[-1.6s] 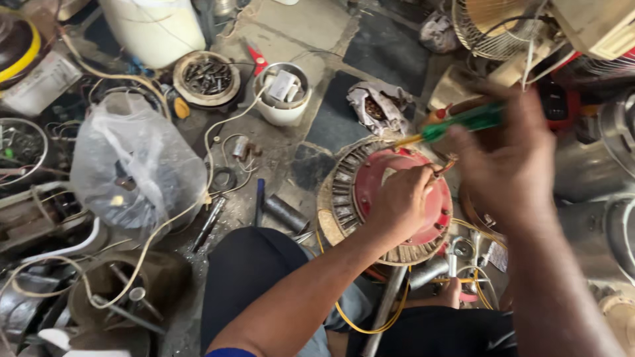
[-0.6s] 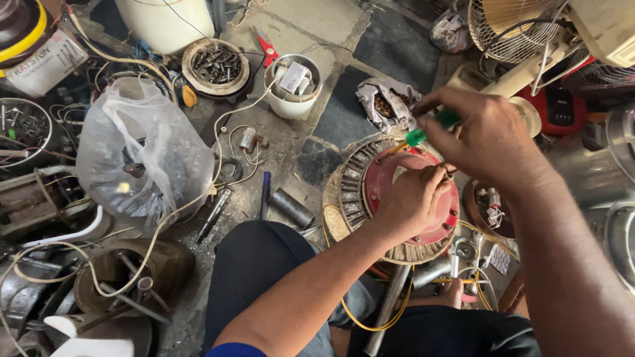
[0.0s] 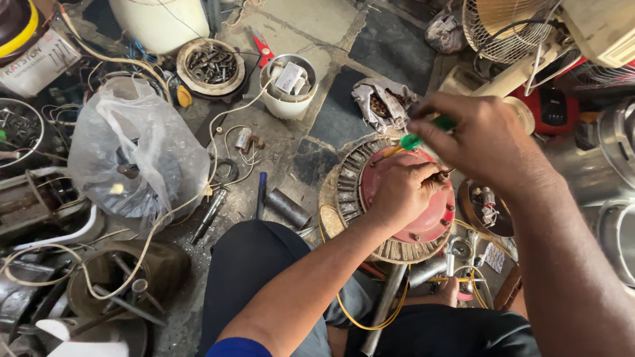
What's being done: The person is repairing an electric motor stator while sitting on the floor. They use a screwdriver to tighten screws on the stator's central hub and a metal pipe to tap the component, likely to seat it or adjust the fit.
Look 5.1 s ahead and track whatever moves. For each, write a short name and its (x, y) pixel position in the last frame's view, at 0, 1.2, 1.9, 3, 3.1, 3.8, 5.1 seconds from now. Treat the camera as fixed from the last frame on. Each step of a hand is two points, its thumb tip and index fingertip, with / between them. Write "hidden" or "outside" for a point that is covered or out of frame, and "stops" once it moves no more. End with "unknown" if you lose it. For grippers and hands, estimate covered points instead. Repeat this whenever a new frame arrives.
green-handled screwdriver with yellow shaft: (411, 142) (611, 165) (464, 265) (438, 261) (438, 261) (440, 262) (494, 274)
round motor stator with red hub: (395, 198) (393, 199) (407, 210) (425, 222) (425, 222) (424, 220) (424, 216)
left hand: (447, 183)/(442, 171) (449, 187)/(433, 164) (442, 192)/(430, 177) (446, 190)/(429, 175) (446, 190)/(431, 178) (438, 190)/(434, 178) (431, 184)/(438, 172)
right hand: (411, 133)/(414, 112) outside/(633, 190) (449, 265)/(449, 263) (428, 273)/(433, 236) (429, 273)/(436, 236) (430, 274)/(436, 235) (486, 265)/(486, 265)

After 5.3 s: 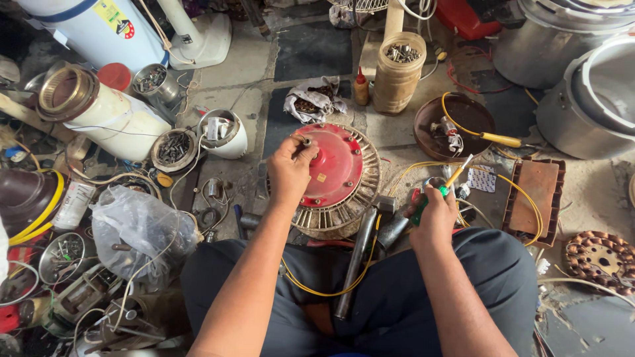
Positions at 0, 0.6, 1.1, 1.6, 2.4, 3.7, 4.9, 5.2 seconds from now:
green-handled screwdriver with yellow shaft: (443, 190) (438, 189) (434, 189) (392, 157) (249, 159) (226, 167) (242, 146) (436, 80)
round motor stator with red hub: (325, 177) (326, 177) (324, 178) (308, 181) (317, 172) (320, 171) (301, 174) (296, 179)
left hand: (316, 147)/(310, 142) (319, 151)/(315, 137) (320, 151)/(315, 143) (315, 148)/(304, 144) (338, 148)/(337, 149) (348, 155)/(338, 147) (324, 143)/(313, 137) (316, 149)/(308, 141)
right hand: (428, 188)/(430, 185) (424, 188)/(425, 188) (418, 189)/(422, 184) (400, 192)/(402, 159) (262, 149)/(243, 109) (232, 158)/(214, 127) (254, 137)/(246, 104) (467, 91)/(457, 85)

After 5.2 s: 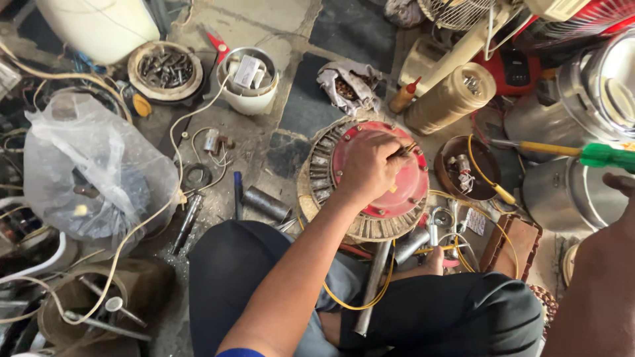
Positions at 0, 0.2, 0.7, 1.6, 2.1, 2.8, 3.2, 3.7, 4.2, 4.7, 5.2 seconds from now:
green-handled screwdriver with yellow shaft: (592, 155) (563, 162) (487, 100) (437, 84) (437, 84) (427, 84) (423, 80) (419, 77) (422, 90) (415, 81) (412, 86)
round motor stator with red hub: (369, 178) (369, 173) (366, 172) (371, 167) (368, 166) (369, 165) (368, 166) (366, 167) (366, 166) (367, 167) (366, 172)
left hand: (411, 157)/(406, 144) (408, 154)/(408, 133) (402, 150)/(403, 140) (404, 151)/(401, 143) (411, 149)/(388, 138) (410, 149)/(409, 132) (401, 151)/(405, 137) (403, 150)/(404, 136) (405, 147)/(405, 133) (404, 149)/(405, 133) (404, 153)/(402, 140)
right hand: outside/(608, 168) (627, 176)/(614, 154) (518, 91)/(573, 60) (446, 73)/(478, 36) (453, 77)/(477, 42) (433, 80)/(459, 39) (435, 67)/(458, 26) (427, 70)/(450, 16) (443, 89)/(461, 36) (425, 70)/(439, 23) (423, 71)/(443, 33)

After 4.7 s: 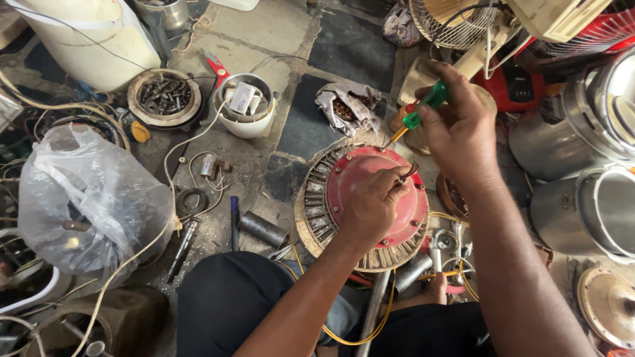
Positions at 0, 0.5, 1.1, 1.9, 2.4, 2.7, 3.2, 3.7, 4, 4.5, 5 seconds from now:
green-handled screwdriver with yellow shaft: (412, 121) (409, 126) (510, 277) (496, 255) (522, 255) (487, 229) (478, 222) (468, 220) (465, 213) (456, 208) (464, 214)
round motor stator with red hub: (366, 204) (366, 209) (372, 215) (371, 214) (390, 227) (377, 227) (372, 227) stops
left hand: (404, 187)/(405, 170) (405, 190)/(402, 176) (398, 181)/(370, 151) (383, 181)/(364, 149) (407, 196)/(399, 167) (393, 194)/(393, 182) (394, 197)/(394, 185) (393, 198)/(394, 187) (393, 198)/(394, 185) (390, 197)/(390, 184) (411, 196)/(399, 182)
right hand: (421, 110)/(433, 65) (419, 111)/(438, 74) (545, 275)/(549, 271) (526, 265)/(536, 257) (534, 253)/(587, 239) (492, 218)/(543, 190) (484, 211)/(531, 185) (472, 210)/(507, 182) (477, 199)/(509, 179) (463, 193)/(496, 184) (466, 204)/(481, 184)

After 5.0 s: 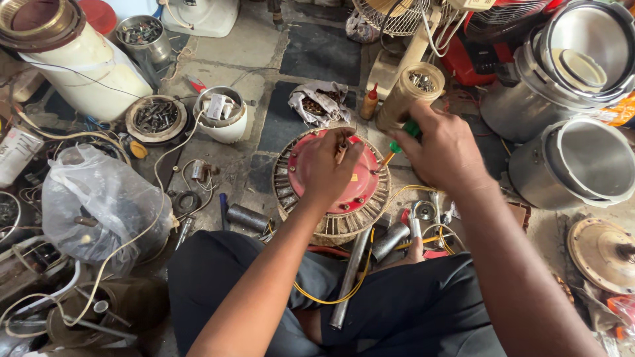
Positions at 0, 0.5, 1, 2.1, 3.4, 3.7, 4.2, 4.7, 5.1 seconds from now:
green-handled screwdriver with yellow shaft: (395, 147) (392, 160) (397, 160) (401, 226) (407, 225) (403, 226) (408, 242) (383, 259) (376, 260)
round motor stator with red hub: (332, 182) (333, 180) (333, 182) (337, 176) (347, 177) (339, 178) (335, 177) (343, 181) (339, 182)
left hand: (360, 146)/(352, 138) (351, 120)/(353, 138) (344, 152)/(340, 141) (340, 143)/(327, 124) (344, 150)/(346, 136) (346, 149)/(341, 140) (346, 161)/(331, 117) (348, 153)/(346, 142) (345, 153)/(345, 142)
right hand: (394, 137)/(403, 117) (398, 161)/(400, 141) (403, 158)/(408, 139) (400, 235)/(406, 217) (401, 228)/(400, 217) (396, 230)/(398, 218) (410, 252)/(409, 237) (379, 266)/(382, 250) (372, 267)/(376, 249)

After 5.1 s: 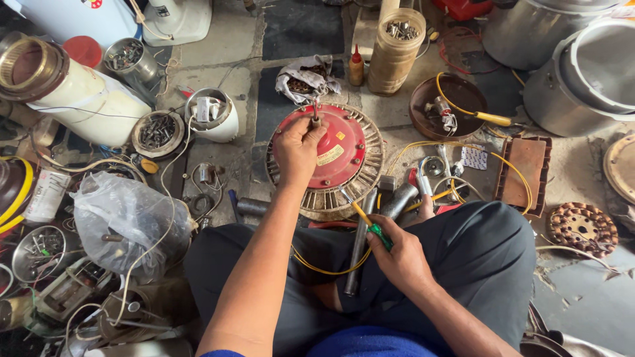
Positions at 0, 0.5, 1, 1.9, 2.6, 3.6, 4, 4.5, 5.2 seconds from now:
green-handled screwdriver with yellow shaft: (374, 228) (368, 229) (380, 230) (352, 153) (319, 164) (384, 231) (385, 219) (391, 204) (383, 205)
round motor stator with red hub: (324, 159) (324, 158) (319, 158) (309, 155) (307, 154) (325, 165) (333, 167) (335, 164) (327, 155)
left hand: (324, 128)/(321, 118) (322, 126)/(317, 117) (318, 126)/(318, 116) (331, 127)/(322, 113) (328, 126)/(320, 111) (315, 118)/(312, 115) (316, 116)/(316, 114) (316, 117)/(318, 117) (332, 113)/(325, 110)
right hand: (370, 236)/(373, 217) (364, 234)/(367, 220) (385, 243)/(387, 219) (364, 150)/(369, 116) (324, 165)/(323, 151) (389, 236)/(386, 226) (392, 221)/(390, 214) (395, 199)/(387, 193) (386, 211)/(384, 204)

